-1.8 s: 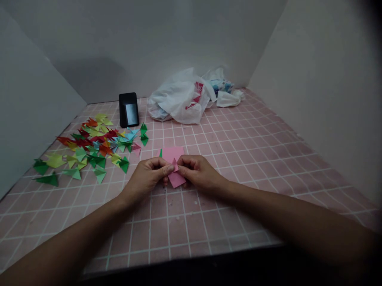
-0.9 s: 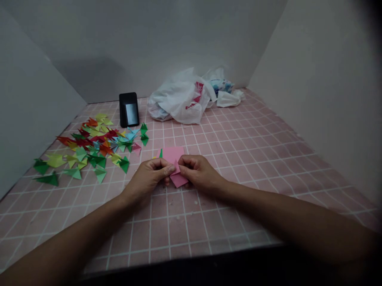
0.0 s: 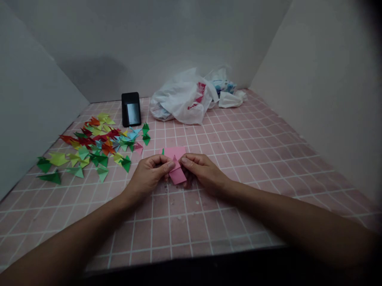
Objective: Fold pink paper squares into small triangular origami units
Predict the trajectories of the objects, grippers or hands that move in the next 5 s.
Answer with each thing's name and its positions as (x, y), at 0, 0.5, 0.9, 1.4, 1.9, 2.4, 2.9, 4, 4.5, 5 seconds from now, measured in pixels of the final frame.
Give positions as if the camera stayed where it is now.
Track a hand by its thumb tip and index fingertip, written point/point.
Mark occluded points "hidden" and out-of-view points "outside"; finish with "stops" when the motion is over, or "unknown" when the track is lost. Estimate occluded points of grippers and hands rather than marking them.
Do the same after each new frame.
left hand: (177, 163)/(172, 169) (177, 162)/(173, 164) (177, 166)/(175, 158) (176, 166)/(172, 155) (179, 169)/(175, 157) (177, 163)/(173, 168) (175, 163)/(173, 167) (178, 165)/(172, 174) (175, 166)/(176, 170) (180, 168)/(177, 167)
right hand: (178, 160)/(181, 172) (176, 167)/(181, 171) (178, 165)/(182, 170) (179, 164)/(183, 169) (177, 166)/(183, 170) (177, 170)/(183, 175) (176, 172)/(183, 178) (181, 158)/(190, 165) (180, 156)/(183, 167) (177, 167)/(180, 165)

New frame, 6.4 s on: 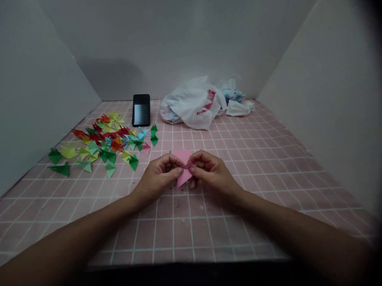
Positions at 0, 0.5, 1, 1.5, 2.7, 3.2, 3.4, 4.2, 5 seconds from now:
folded pink origami paper: (184, 175) (185, 176) (186, 178) (183, 176) (180, 170) (183, 173) (185, 175) (189, 168) (185, 166)
left hand: (185, 170)/(183, 167) (186, 171)/(183, 168) (187, 173)/(185, 170) (183, 169)/(178, 163) (179, 163)/(178, 161) (183, 166)/(183, 164) (186, 167)/(183, 173) (186, 166)/(182, 174) (186, 165)/(183, 170)
right hand: (187, 168)/(189, 166) (189, 168)/(191, 166) (186, 171)/(190, 169) (191, 172)/(189, 173) (190, 168)/(188, 165) (185, 167)/(193, 176) (186, 166)/(194, 175) (187, 163)/(195, 174) (186, 168)/(191, 172)

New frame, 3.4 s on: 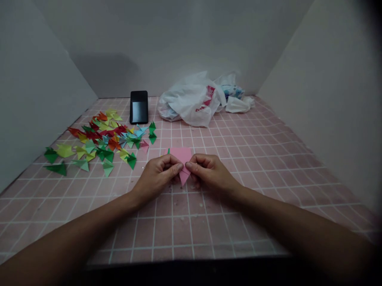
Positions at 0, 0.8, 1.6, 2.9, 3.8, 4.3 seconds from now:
folded pink origami paper: (184, 173) (188, 166) (184, 164) (183, 163) (181, 175) (186, 166)
right hand: (184, 164)/(193, 173) (186, 161)/(194, 172) (185, 166)/(190, 170) (187, 165)/(190, 172) (184, 174)/(191, 180) (189, 162)/(190, 171)

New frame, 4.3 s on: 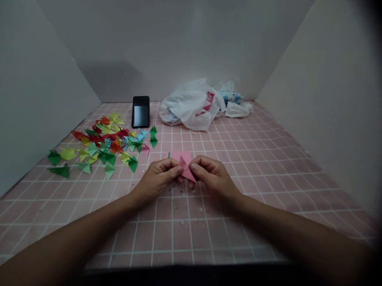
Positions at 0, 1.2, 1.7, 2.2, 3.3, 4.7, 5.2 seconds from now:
left hand: (185, 168)/(181, 176) (184, 169)/(181, 176) (188, 174)/(186, 172) (182, 171)/(181, 173) (180, 174)/(181, 184) (184, 166)/(180, 176) (184, 163)/(179, 175)
right hand: (189, 166)/(190, 175) (187, 174)/(189, 175) (189, 174)/(193, 179) (187, 173)/(191, 180) (195, 171)/(188, 167) (186, 176)/(177, 167) (186, 170)/(178, 164)

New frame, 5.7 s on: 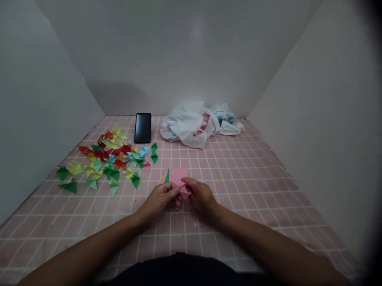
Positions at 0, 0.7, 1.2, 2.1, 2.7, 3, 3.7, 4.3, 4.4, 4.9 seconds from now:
folded pink origami paper: (184, 191) (167, 171) (164, 158) (162, 154) (159, 158) (159, 161) (159, 165) stops
left hand: (183, 187)/(180, 195) (161, 168)/(162, 176) (159, 162)/(160, 163) (155, 158)/(157, 156) (161, 156)/(159, 153) (158, 159)/(159, 160) stops
right hand: (189, 188)/(179, 181) (182, 178)/(183, 172) (159, 167)/(164, 168) (165, 161)/(163, 163) (165, 160)/(160, 164) (164, 161)/(161, 167) (164, 162)/(162, 166) (163, 164)/(160, 161) (163, 164)/(159, 162) (161, 165)/(159, 164)

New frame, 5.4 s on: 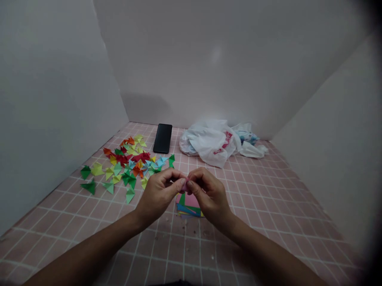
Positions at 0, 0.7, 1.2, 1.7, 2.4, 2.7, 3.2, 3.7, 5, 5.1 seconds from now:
left hand: (186, 180)/(187, 184) (185, 177)/(183, 184) (183, 174)/(178, 184) (181, 174)/(177, 184) (181, 176)/(178, 184) (179, 173)/(178, 180) (184, 177)/(182, 180) (185, 178)/(183, 174) (184, 179)/(183, 177) (184, 179)/(182, 178)
right hand: (188, 181)/(190, 188) (186, 180)/(187, 182) (187, 175)/(187, 190) (182, 183)/(187, 193) (176, 187)/(184, 193) (183, 181)/(185, 184) (185, 181)/(189, 186) (190, 179)/(188, 182) stops

